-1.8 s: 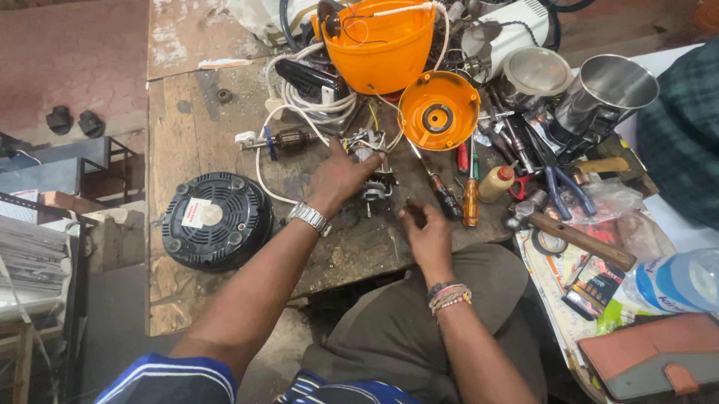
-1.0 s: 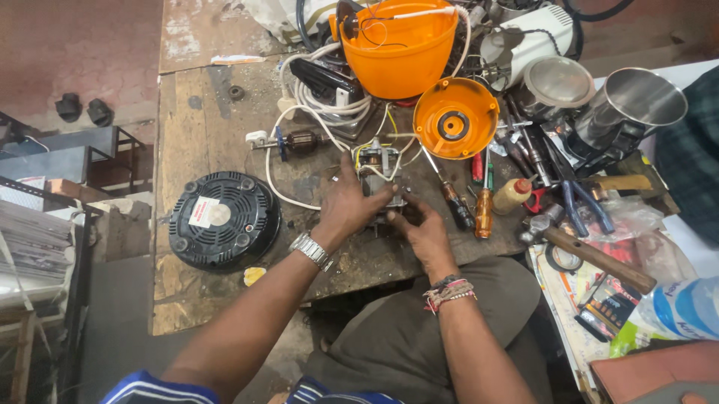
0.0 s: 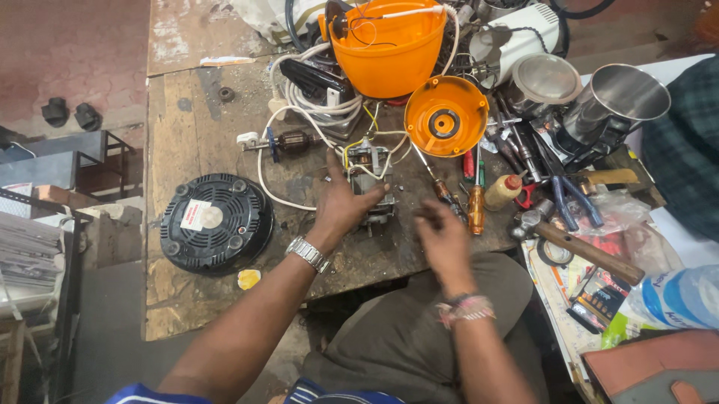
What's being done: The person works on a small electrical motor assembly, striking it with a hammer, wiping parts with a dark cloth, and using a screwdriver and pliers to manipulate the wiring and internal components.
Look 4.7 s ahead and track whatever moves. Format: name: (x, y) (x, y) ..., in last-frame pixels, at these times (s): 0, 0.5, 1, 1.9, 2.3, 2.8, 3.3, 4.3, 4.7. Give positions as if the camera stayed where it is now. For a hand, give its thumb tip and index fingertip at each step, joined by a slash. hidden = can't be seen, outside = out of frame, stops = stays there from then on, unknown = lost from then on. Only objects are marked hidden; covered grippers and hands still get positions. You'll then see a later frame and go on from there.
wooden-handled hammer: (574, 245) (562, 240) (555, 241) (426, 209) (549, 242) (571, 243) stops
left hand: (387, 190)/(323, 146) (391, 188)/(333, 148) (371, 161)/(338, 149) (371, 159)/(331, 140) (389, 177)/(332, 144) (393, 185)/(334, 148) (387, 188)/(330, 154) (386, 182)/(329, 147) (389, 184)/(328, 147)
right hand: (417, 218)/(423, 200) (578, 266)/(586, 245) (559, 263)/(576, 257) (423, 239)/(441, 214) (539, 269)/(549, 248) (416, 222)/(428, 209) (390, 215)/(396, 205) (386, 226)/(388, 225) (368, 232)/(362, 240)

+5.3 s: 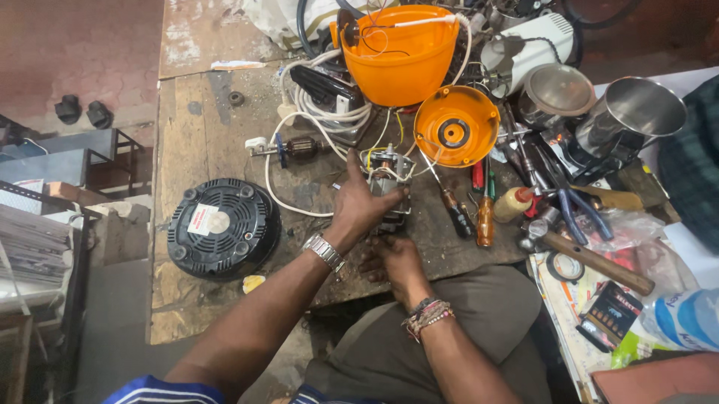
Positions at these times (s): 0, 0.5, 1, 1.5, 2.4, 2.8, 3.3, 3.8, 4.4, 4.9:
left hand: (402, 195)/(342, 151) (401, 194)/(341, 152) (400, 198)/(344, 155) (403, 197)/(344, 149) (404, 195)/(344, 145) (404, 200)/(351, 146) (400, 200)/(382, 161) (401, 187)/(392, 157) (400, 193)/(391, 160) (400, 199)/(388, 166)
right hand: (374, 239)/(368, 245) (370, 238)/(368, 242) (372, 236)/(364, 243) (372, 238)/(364, 244) (362, 243)/(367, 245) (397, 234)/(407, 233) (376, 243)/(374, 243) (369, 234)/(366, 242) stops

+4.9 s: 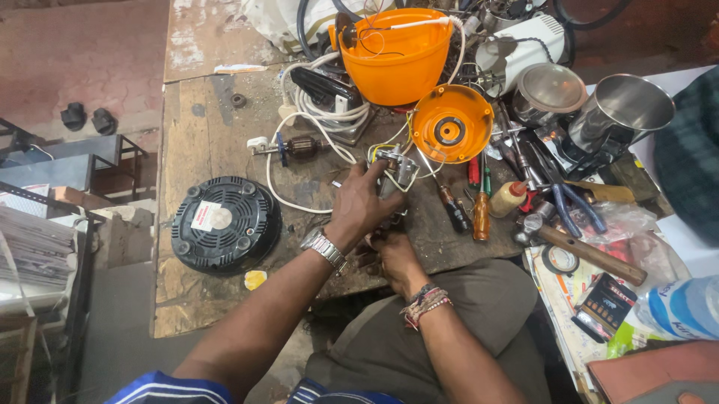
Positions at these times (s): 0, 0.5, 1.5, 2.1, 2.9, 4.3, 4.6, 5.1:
orange and grey phone wallet case: (656, 377) (656, 377) (656, 377) (656, 377) (656, 377) (665, 365) (662, 363) (647, 367)
left hand: (399, 197)/(386, 164) (399, 194)/(388, 161) (366, 175)/(361, 176) (377, 175)/(356, 161) (402, 204)/(359, 147) stops

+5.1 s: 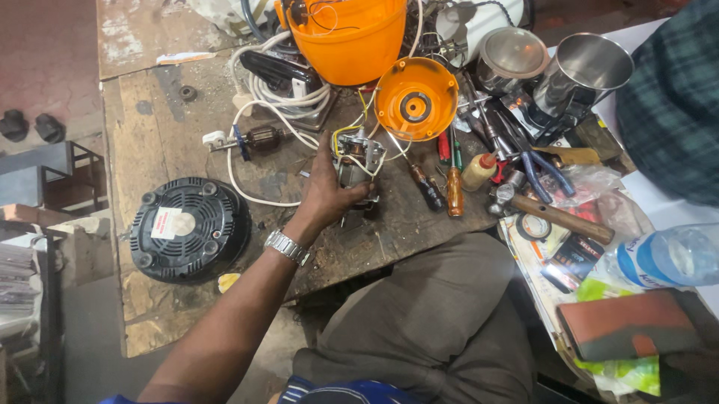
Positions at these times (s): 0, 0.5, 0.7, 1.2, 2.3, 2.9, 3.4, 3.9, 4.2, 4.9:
small electric motor assembly: (356, 172) (357, 173) (356, 172) (353, 167) (359, 164) (350, 158) (356, 153) (361, 147) (369, 145) (374, 146)
dark brown cloth: hidden (634, 377) (492, 293) (379, 236) (388, 231) (376, 225) (376, 228) (369, 238) stops
left hand: (371, 189)/(323, 131) (370, 188)/(324, 131) (370, 188)/(327, 127) (360, 188)/(336, 124) (372, 190)/(327, 125) (366, 179)/(338, 131) (361, 178)/(356, 148) (363, 192)/(366, 164) (366, 183)/(349, 143) (373, 181)/(366, 145)
right hand: (621, 337)/(630, 319) (547, 291)/(546, 270) (488, 242)/(486, 223) (365, 173)/(353, 147) (407, 198)/(412, 166) (368, 141)/(372, 130) (386, 138)/(390, 112) (380, 168)/(380, 144) (380, 173)/(368, 149) (413, 185)/(409, 167)

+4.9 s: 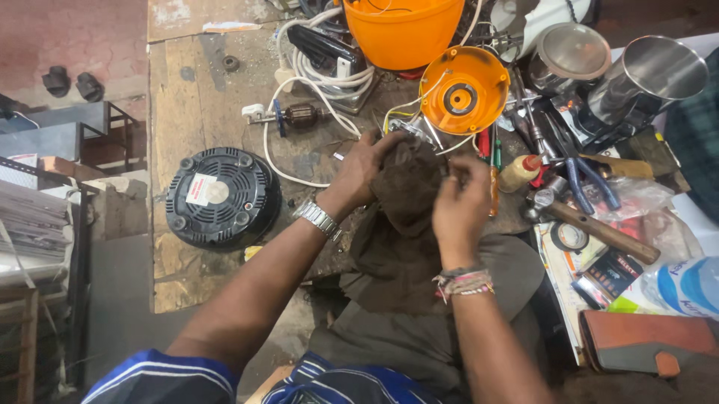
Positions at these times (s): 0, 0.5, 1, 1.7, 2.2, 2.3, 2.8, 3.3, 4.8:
left hand: (408, 169)/(405, 133) (379, 161)/(397, 131) (373, 164)/(395, 132) (378, 162)/(397, 134) (372, 165)/(394, 134) (373, 164)/(396, 134) (367, 160)/(391, 133) (377, 163)/(396, 134) (369, 166)/(391, 131)
right hand: (448, 179)/(447, 160) (412, 207)/(406, 216) (408, 201)/(394, 193) (419, 185)/(400, 182) stops

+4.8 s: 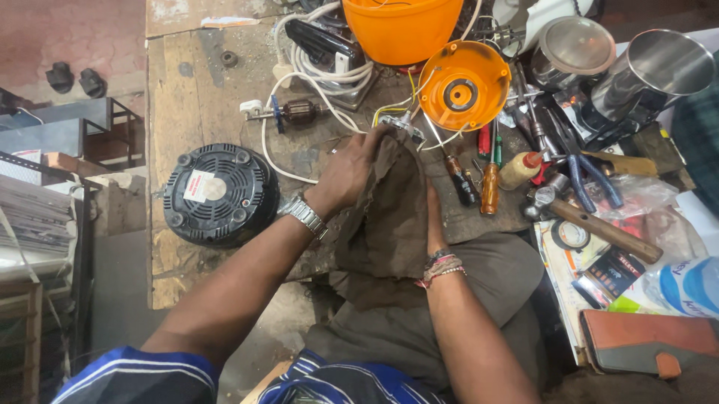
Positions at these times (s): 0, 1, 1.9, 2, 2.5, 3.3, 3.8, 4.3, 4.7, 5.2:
small electric motor assembly: (402, 126) (398, 125) (398, 125) (399, 126) (397, 126) (397, 152) (387, 157) stops
dark brown cloth: (386, 217) (381, 215) (381, 216) (380, 218) (386, 216) (358, 214) (353, 243) (344, 233) (344, 231) (319, 224)
left hand: (366, 161)/(387, 126) (365, 157)/(384, 124) (367, 156)/(386, 123) (369, 159)/(391, 127) (375, 165)/(387, 136) (302, 137)/(308, 134) (311, 163)/(311, 156) (298, 183)/(282, 180) (293, 200)/(284, 199) (269, 164)/(264, 164)
right hand: (411, 179)/(398, 172) (410, 182)/(403, 169) (415, 176)/(400, 170) (410, 178)/(404, 167) (416, 174)/(397, 174) (403, 198)/(405, 180) stops

